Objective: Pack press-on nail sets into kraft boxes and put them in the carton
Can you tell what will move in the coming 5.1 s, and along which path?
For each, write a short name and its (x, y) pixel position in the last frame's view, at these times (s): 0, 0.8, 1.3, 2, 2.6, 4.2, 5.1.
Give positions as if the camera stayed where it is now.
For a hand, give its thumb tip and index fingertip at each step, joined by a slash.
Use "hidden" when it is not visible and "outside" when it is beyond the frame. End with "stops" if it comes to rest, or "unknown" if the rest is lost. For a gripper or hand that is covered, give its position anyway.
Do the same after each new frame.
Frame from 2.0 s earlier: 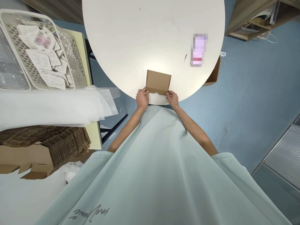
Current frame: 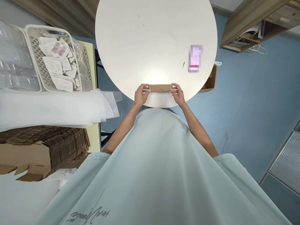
small kraft cardboard box: (160, 88) (162, 98) (163, 102) (177, 129) (224, 125) (230, 71) (204, 78)
left hand: (150, 90)/(149, 86) (155, 104)/(154, 100) (154, 104)/(152, 102) (167, 131)/(162, 122) (212, 126)/(203, 117) (230, 77)/(225, 76) (204, 82)/(201, 80)
right hand: (170, 88)/(170, 84) (169, 101)/(170, 101) (173, 108)/(173, 105) (188, 137)/(188, 125) (229, 135)/(224, 126) (221, 80)/(222, 81) (200, 82)/(201, 84)

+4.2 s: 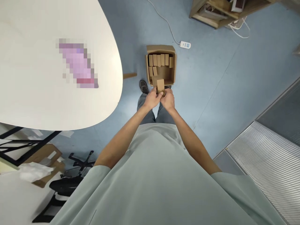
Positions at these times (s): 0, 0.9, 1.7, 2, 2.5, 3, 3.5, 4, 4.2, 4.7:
small kraft cardboard box: (161, 86) (160, 72) (157, 70) (157, 71) (157, 71) (157, 71) hidden hidden hidden hidden
left hand: (165, 91)/(162, 87) (162, 77)/(159, 73) (157, 75)/(156, 75) (155, 83)/(156, 83) (155, 89)/(157, 90) (156, 85)/(157, 85) (149, 105)/(148, 94) (74, 173)/(79, 154) (43, 196)/(50, 178) outside
right hand: (159, 92)/(162, 92) (158, 76)/(160, 77) (157, 77)/(158, 76) (158, 83)/(159, 80) (163, 87)/(163, 86) (171, 81)/(172, 78) (173, 94)/(171, 86) (97, 158)/(101, 136) (54, 191)/(59, 165) outside

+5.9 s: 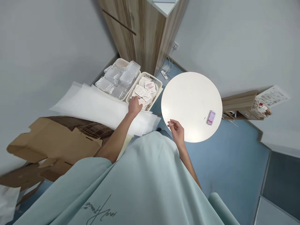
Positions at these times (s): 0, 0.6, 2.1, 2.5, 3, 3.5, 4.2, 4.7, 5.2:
card of pink press-on nails: hidden hidden (188, 120) (186, 127) (186, 121) (187, 122) (186, 120) (187, 122) (187, 124)
left hand: (141, 105)/(141, 99) (147, 104)/(142, 95) (186, 117)/(179, 112) (191, 124)/(185, 118) (183, 124)/(177, 122) (186, 125)/(180, 123) (190, 128)/(183, 114) (186, 124)/(181, 116) (186, 126)/(184, 121)
right hand: (170, 122)/(169, 121) (178, 118)/(177, 117) (191, 125)/(188, 124) (191, 126)/(187, 128) (192, 122)/(186, 124) (193, 123)/(187, 124) (192, 125)/(189, 123) (193, 122)/(187, 120) (194, 123)/(188, 121)

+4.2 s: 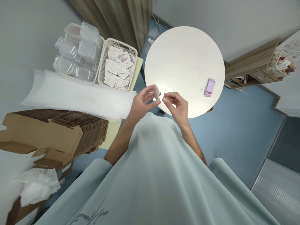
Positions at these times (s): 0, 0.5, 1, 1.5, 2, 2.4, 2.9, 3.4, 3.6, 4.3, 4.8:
card of pink press-on nails: (157, 93) (160, 95) (159, 98) (159, 94) (160, 92) (159, 94) (157, 94) (165, 95) (169, 94) (182, 97) (180, 101)
left hand: (162, 102)/(157, 86) (156, 98)/(153, 88) (152, 100)/(157, 94) (157, 99)/(158, 93) (158, 98)/(154, 89) (153, 94)/(153, 92) (149, 90)/(152, 89) (163, 99)/(159, 89) (164, 96)/(161, 92) (183, 98)/(175, 98) (179, 94)/(173, 102)
right hand: (162, 98)/(163, 96) (165, 93)/(163, 93) (164, 94)/(162, 94) (164, 93)/(164, 89) (163, 92)/(163, 90) (164, 91)/(164, 90) (161, 96)/(160, 96) (171, 96)/(168, 97) (174, 95)/(171, 92) (189, 98)/(181, 98) (188, 98)/(181, 106)

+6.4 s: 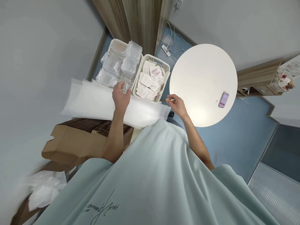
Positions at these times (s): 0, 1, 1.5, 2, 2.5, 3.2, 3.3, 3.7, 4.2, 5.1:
card of pink press-on nails: hidden hidden hidden hidden hidden hidden hidden (185, 105) (178, 104) (203, 103)
clear hinged plastic case: hidden (123, 68) (178, 99) (205, 110) (206, 113) (196, 108) (194, 109) (179, 109) (174, 114) (190, 108)
left hand: (133, 88)/(126, 82) (142, 75)/(133, 63) (185, 106)/(175, 90) (212, 118)/(203, 102) (217, 120)/(208, 108) (197, 106)/(192, 106) (194, 107)/(190, 107) (176, 106)/(174, 106) (170, 111)/(169, 111) (191, 108)/(188, 103)
right hand: (167, 99)/(166, 98) (170, 104)/(170, 104) (186, 104)/(181, 96) (209, 114)/(201, 102) (211, 116)/(202, 106) (208, 115)/(197, 106) (205, 115)/(195, 106) (190, 108)/(186, 102) (179, 107)/(180, 101) (208, 106)/(206, 104)

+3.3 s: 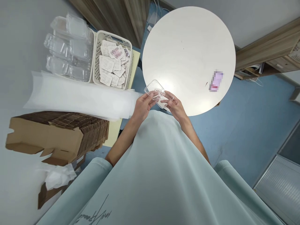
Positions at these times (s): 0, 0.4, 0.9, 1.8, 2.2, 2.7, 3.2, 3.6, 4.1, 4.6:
card of pink press-on nails: hidden (157, 92) (159, 92) (173, 86) (160, 100) (156, 105) (156, 104) (157, 109) (162, 109) (163, 108)
clear hinged plastic case: (157, 94) (143, 96) (136, 102) (154, 94) (157, 95) (156, 97) (156, 96) (158, 101) (162, 101) (164, 100)
left hand: (154, 91)/(155, 93) (134, 91)/(137, 93) (127, 99)/(131, 99) (151, 93)/(151, 88) (154, 93)/(155, 90) (152, 94)/(153, 88) (152, 93)/(153, 87) (154, 97)/(156, 92) (156, 104)/(158, 103) (158, 105)/(161, 104)
right hand: (166, 101)/(163, 91) (159, 93)/(161, 87) (161, 96)/(162, 89) (176, 89)/(179, 87) (165, 100)/(167, 96) (160, 103)/(160, 100) (159, 102)/(159, 101) (164, 87)/(164, 90) (166, 85)/(166, 89) (172, 85)/(170, 86)

